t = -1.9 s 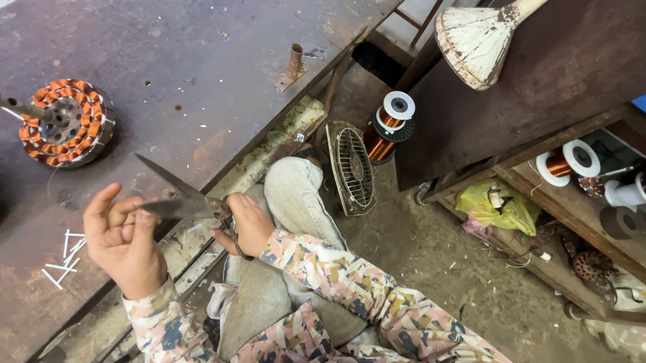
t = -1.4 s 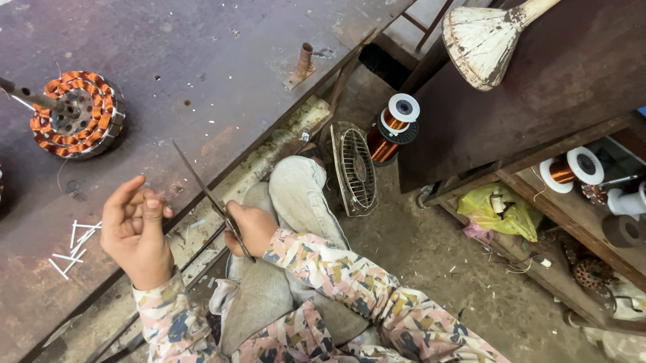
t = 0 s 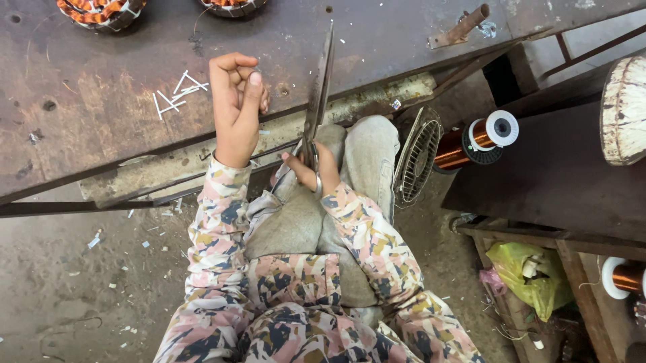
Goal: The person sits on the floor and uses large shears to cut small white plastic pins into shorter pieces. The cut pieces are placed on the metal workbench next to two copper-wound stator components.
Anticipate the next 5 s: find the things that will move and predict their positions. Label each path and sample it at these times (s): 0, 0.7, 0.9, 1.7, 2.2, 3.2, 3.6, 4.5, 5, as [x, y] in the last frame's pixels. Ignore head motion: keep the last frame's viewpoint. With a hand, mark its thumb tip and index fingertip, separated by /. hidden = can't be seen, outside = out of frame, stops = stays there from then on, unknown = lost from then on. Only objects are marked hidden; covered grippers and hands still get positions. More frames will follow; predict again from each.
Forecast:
large metal shears: [313, 119] [321, 116] [315, 118] [324, 110] [351, 99] [333, 116] [332, 120] [333, 121] [338, 124]
left hand: [257, 75]/[249, 61] [290, 76]/[283, 41] [309, 71]/[303, 38] [323, 84]/[300, 59] [304, 111]/[299, 98] [300, 66]/[296, 62] stops
right hand: [283, 154]/[299, 159] [291, 154]/[304, 158] [286, 165]/[292, 150] [311, 152]/[321, 159] [322, 151]/[331, 158] [305, 151]/[318, 157] [298, 150]/[311, 155] [301, 151]/[318, 159] [307, 148]/[327, 161]

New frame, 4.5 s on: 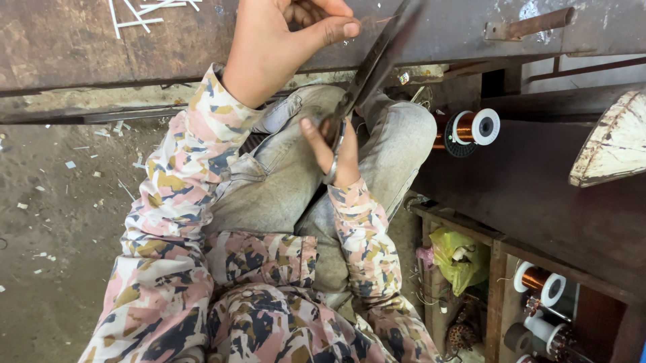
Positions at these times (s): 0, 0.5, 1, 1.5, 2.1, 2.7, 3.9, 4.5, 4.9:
large metal shears: [351, 96] [356, 101] [365, 102] [326, 100] [328, 100] [327, 98] stops
thin copper wire piece: [367, 19] [374, 21] [376, 6] hidden hidden hidden hidden hidden hidden
left hand: [350, 30]/[340, 14] [352, 29]/[340, 16] [349, 16]/[339, 5] [340, 7]/[323, 7] outside/[316, 5] outside/[310, 7] [334, 4]/[315, 8] stops
right hand: [306, 123]/[323, 136] [313, 120]/[332, 141] [330, 140]/[316, 118] [308, 152]/[303, 137] [297, 150]/[317, 154] [291, 148]/[308, 139] [297, 140]/[307, 138] [289, 141]/[308, 143] [292, 148]/[304, 139]

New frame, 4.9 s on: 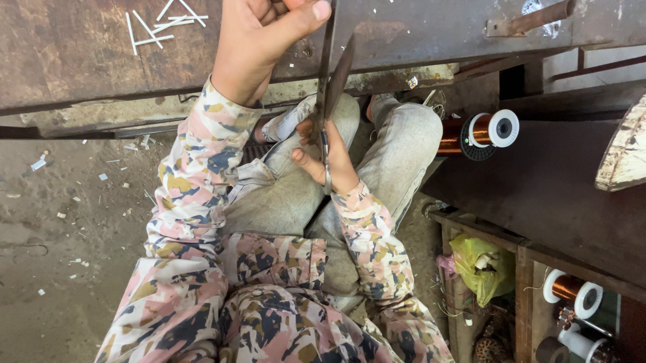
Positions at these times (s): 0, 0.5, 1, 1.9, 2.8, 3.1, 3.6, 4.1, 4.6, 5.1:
left hand: [321, 12]/[303, 15] [323, 9]/[312, 7] [324, 6]/[315, 6] [324, 3]/[313, 18] [323, 0]/[305, 22] [323, 1]/[308, 19] outside outside outside outside
right hand: [293, 151]/[306, 142] [301, 153]/[306, 140] [300, 153]/[309, 142] [305, 160]/[308, 141] [302, 157]/[307, 146] [302, 151]/[311, 155] [300, 151]/[310, 137] [299, 132]/[332, 143] stops

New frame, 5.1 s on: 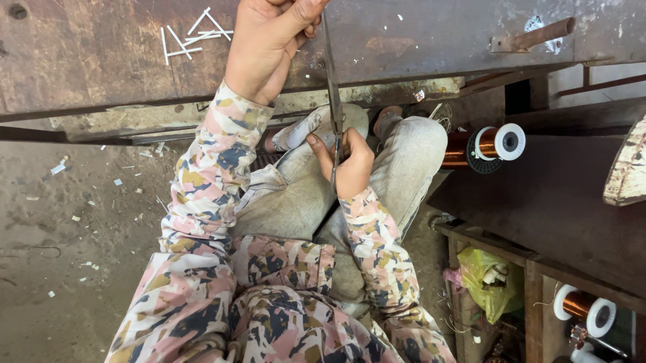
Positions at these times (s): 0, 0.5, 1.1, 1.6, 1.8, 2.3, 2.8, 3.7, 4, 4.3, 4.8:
left hand: [315, 3]/[318, 2] [316, 3]/[316, 6] [317, 4]/[321, 7] [314, 6]/[321, 7] [311, 5]/[316, 7] [319, 10]/[320, 8] [317, 8]/[319, 9] outside [301, 2]/outside [300, 5]/outside [312, 23]/outside
right hand: [310, 138]/[341, 156] [311, 137]/[340, 157] [320, 137]/[340, 157] [317, 138]/[340, 155] [317, 138]/[341, 154] [318, 138]/[340, 154] [322, 139]/[341, 158] [313, 140]/[335, 155] [305, 146]/[322, 143] [306, 144]/[324, 145] [324, 134]/[351, 147]

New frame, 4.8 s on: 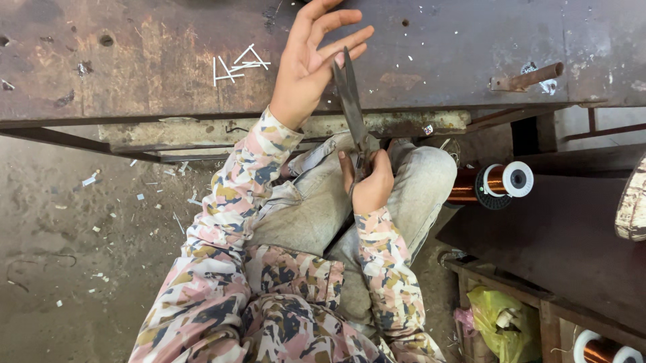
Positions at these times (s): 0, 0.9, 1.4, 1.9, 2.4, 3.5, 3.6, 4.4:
left hand: [343, 55]/[333, 5] [343, 58]/[345, 16] [344, 59]/[348, 19] [344, 60]/[345, 17] [346, 63]/[345, 18] [332, 72]/[349, 22] [333, 73]/[352, 24] [351, 66]/[359, 20]
right hand: [342, 153]/[366, 166] [339, 152]/[358, 174] [330, 158]/[355, 173] [325, 161]/[355, 168] [342, 155]/[354, 162] [357, 153]/[370, 169] [357, 154]/[370, 169] [357, 166]/[365, 172]

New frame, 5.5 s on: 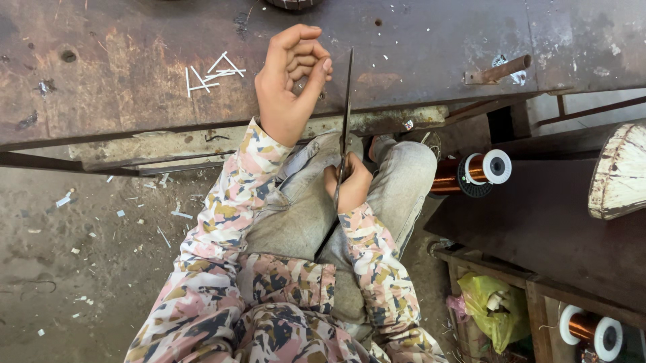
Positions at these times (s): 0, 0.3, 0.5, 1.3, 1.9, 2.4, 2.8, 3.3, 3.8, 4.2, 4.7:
large metal shears: [345, 131] [346, 131] [345, 132] [345, 131] [344, 131] [370, 131] [375, 132] [343, 131] [341, 131] [342, 130] [355, 133]
left hand: [324, 64]/[312, 29] [331, 71]/[315, 29] [330, 70]/[315, 29] [328, 66]/[322, 35] [334, 71]/[320, 27] [321, 76]/[321, 50] [325, 117]/[329, 94] [318, 121]/[315, 82] [317, 120]/[320, 70] [316, 118]/[323, 75] [319, 120]/[326, 93]
right hand: [332, 166]/[344, 175] [333, 166]/[344, 175] [333, 167]/[345, 176] [334, 167]/[345, 176] [333, 166]/[345, 174] [333, 158]/[345, 166] [325, 151]/[349, 136] [307, 152]/[337, 121] [302, 160]/[324, 123] [301, 157]/[325, 125] [320, 153]/[336, 140]

